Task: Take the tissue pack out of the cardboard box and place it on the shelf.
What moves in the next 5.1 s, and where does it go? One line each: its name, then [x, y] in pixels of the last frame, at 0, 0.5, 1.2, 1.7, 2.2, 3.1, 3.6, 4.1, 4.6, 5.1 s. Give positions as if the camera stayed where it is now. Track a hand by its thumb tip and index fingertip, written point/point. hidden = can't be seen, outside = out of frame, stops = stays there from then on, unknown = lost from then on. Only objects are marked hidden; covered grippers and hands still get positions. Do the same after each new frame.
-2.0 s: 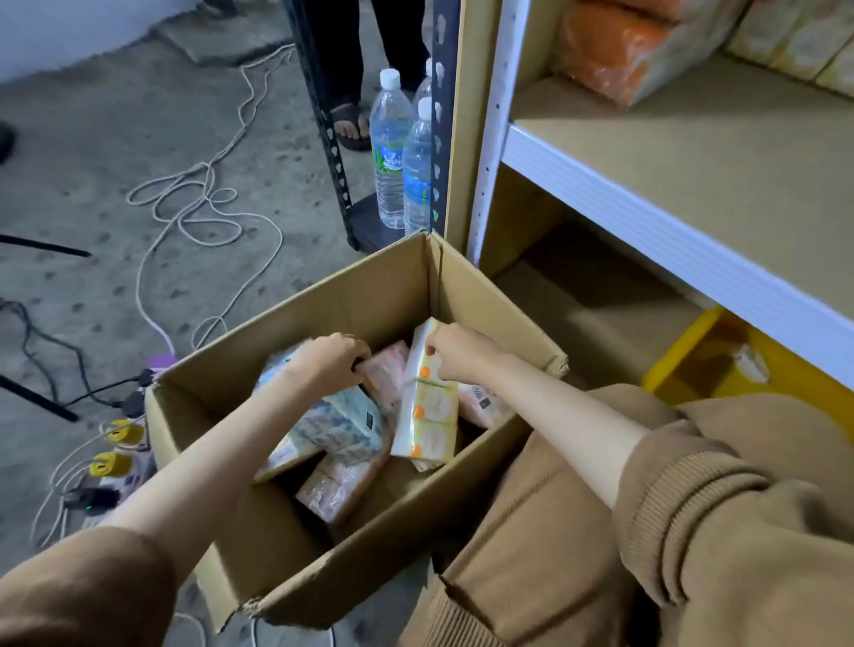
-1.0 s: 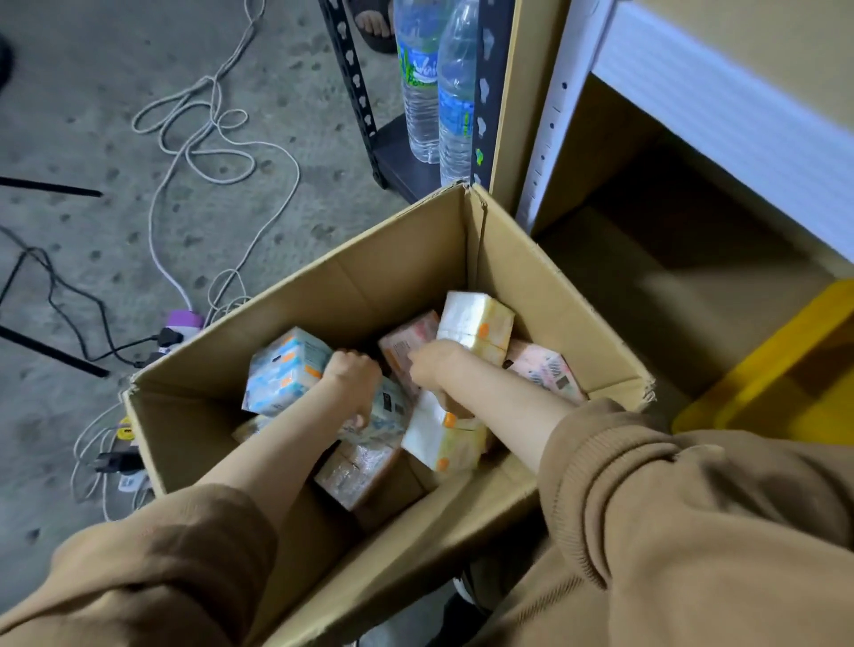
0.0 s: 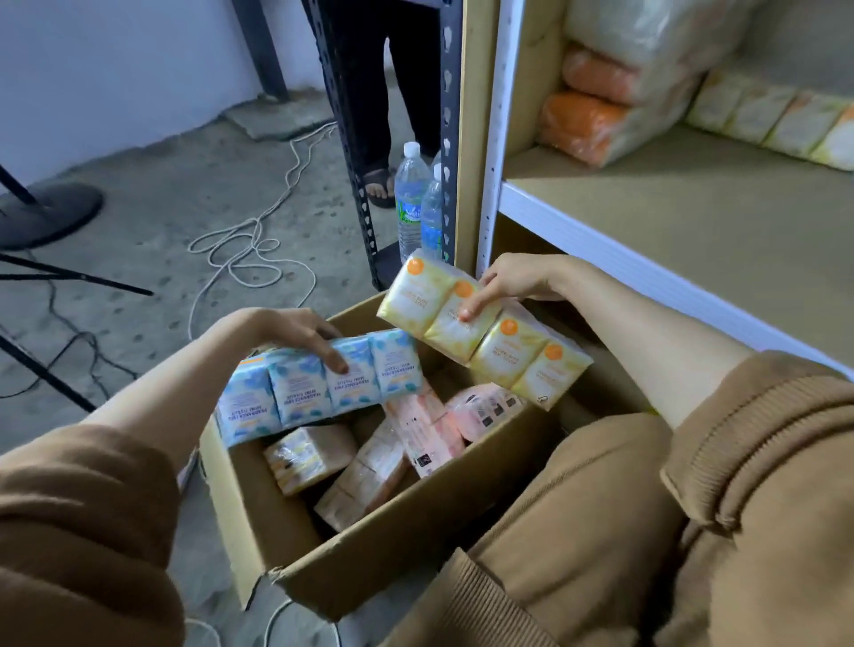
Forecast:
blue tissue multipack: [320, 384] [501, 317] [814, 200] [830, 200] [829, 195] outside outside [734, 181] [734, 176] [765, 142]
yellow tissue multipack: [483, 331] [789, 215] outside outside outside outside outside outside outside outside
right hand: [458, 320]/[469, 315] [735, 190]/[755, 188] outside outside outside outside outside outside outside outside

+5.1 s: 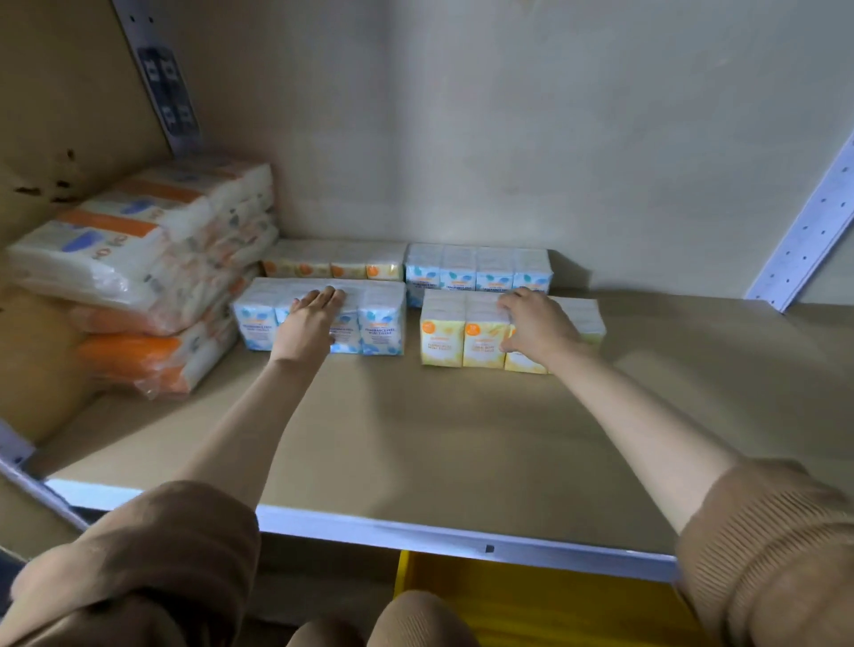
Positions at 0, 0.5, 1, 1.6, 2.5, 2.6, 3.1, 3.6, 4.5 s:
yellow tissue multipack: [510, 331] [479, 305] [478, 305] [516, 379] stops
left hand: [327, 336]/[336, 288] [328, 319]/[338, 278] [324, 310]/[337, 278] [300, 439]/[305, 399] outside outside outside outside outside
right hand: [507, 345]/[503, 305] [482, 313]/[478, 282] [468, 321]/[477, 284] [346, 447]/[348, 402] outside outside outside outside outside

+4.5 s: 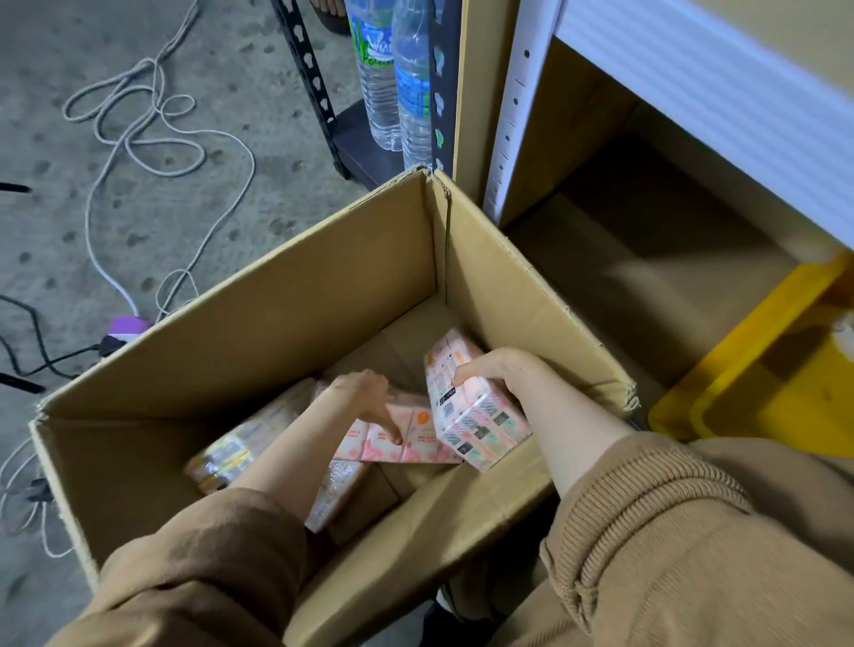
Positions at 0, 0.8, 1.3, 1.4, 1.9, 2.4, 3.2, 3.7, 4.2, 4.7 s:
pink tissue multipack with orange dots: [384, 430] [275, 438] hidden hidden hidden outside outside outside outside outside
pink tissue multipack with orange dots: [474, 402] [496, 408] hidden hidden hidden hidden hidden hidden hidden hidden
left hand: [403, 444]/[381, 398] [284, 453]/[280, 378] unknown
right hand: [449, 381]/[474, 385] [471, 367]/[522, 324] unknown

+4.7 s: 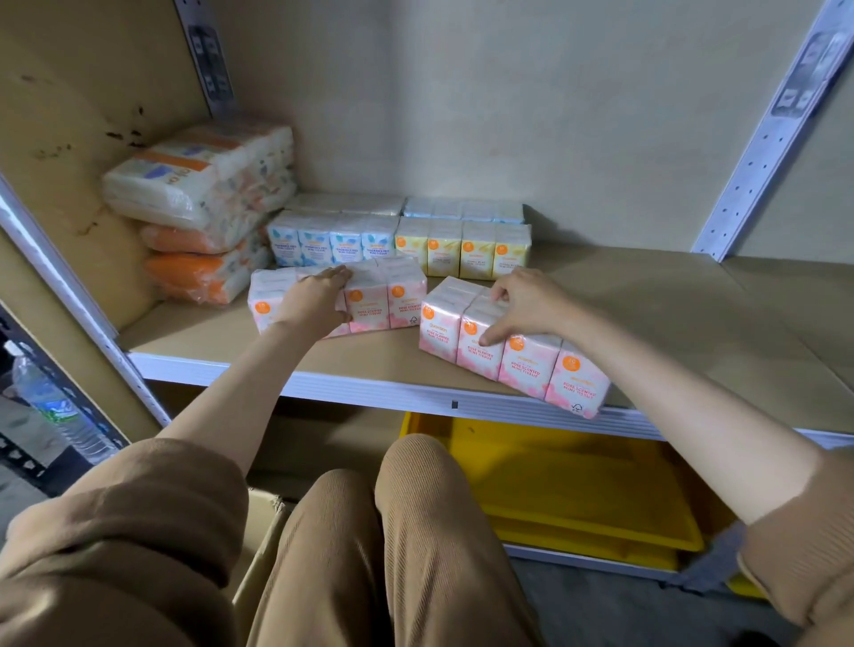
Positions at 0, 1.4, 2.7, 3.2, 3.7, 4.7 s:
pink tissue multipack with orange dots: [339, 297] [313, 268] [317, 258] stops
pink tissue multipack with orange dots: [514, 347] [455, 264] stops
pink rose-scented tissue multipack: outside outside outside outside outside [164, 634]
left hand: [349, 310]/[346, 262] [312, 283]/[320, 237] [149, 510]/[156, 471] outside outside outside
right hand: [478, 337]/[488, 293] [442, 273]/[429, 247] [175, 478]/[162, 454] outside/[106, 634] outside [184, 622]/[198, 593]

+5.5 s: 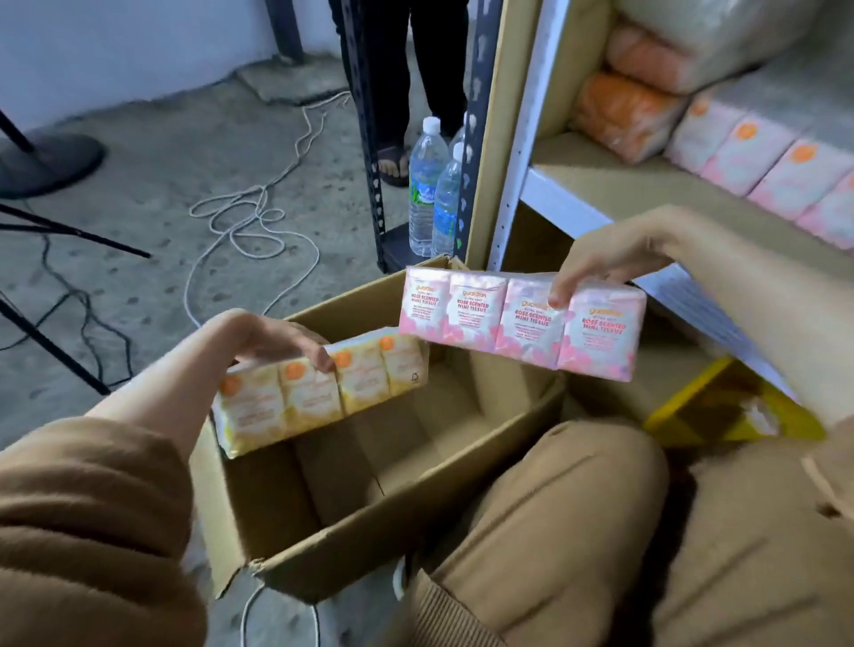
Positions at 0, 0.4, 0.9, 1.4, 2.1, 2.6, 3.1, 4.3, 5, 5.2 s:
yellow tissue multipack: [322, 388] [388, 327] [481, 312] [802, 167] [781, 208] [770, 197] [755, 180] [761, 175] [751, 174] [746, 173]
pink rose-scented tissue multipack: [522, 320] [719, 281] outside outside outside outside outside outside outside outside
left hand: [329, 386]/[341, 380] [405, 326]/[414, 295] [500, 332]/[499, 286] outside/[842, 92] [752, 210]/[847, 161] [749, 208]/[815, 165] [742, 191]/[802, 152] [741, 183]/[806, 137] [663, 179]/[765, 173] [661, 181]/[755, 176]
right hand: [550, 310]/[559, 314] [811, 278]/[737, 257] outside outside outside outside outside outside outside outside

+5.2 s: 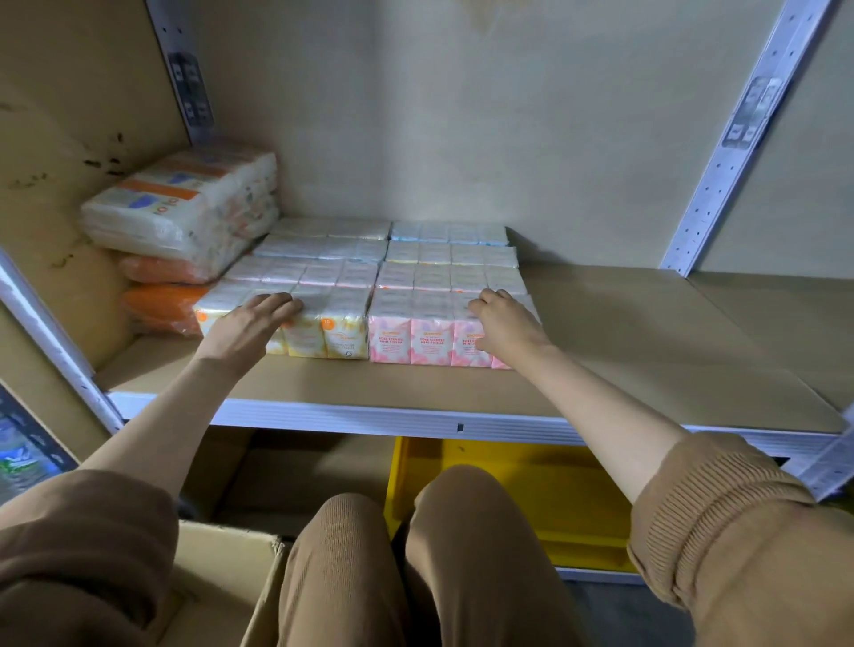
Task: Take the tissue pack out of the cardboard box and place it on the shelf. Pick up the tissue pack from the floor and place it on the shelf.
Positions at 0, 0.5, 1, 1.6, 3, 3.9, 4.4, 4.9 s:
small blue tissue packet: hidden hidden [480, 628] [480, 628] [480, 626] [587, 523] [622, 397] [587, 372]
small blue tissue packet: hidden hidden [511, 625] [511, 625] [511, 633] [631, 526] [674, 410] [628, 378]
left hand: [229, 351]/[287, 318] [297, 320]/[320, 297] [428, 354]/[442, 331] [532, 554]/[536, 530] [480, 629]/[469, 628] [589, 521]/[556, 505] [620, 397]/[591, 386] [581, 368]/[571, 383]
right hand: [485, 334]/[474, 303] [477, 328]/[478, 298] [516, 370]/[518, 349] [573, 557]/[572, 519] [518, 646]/[520, 643] [636, 545]/[639, 539] [685, 434]/[684, 421] [635, 380]/[646, 391]

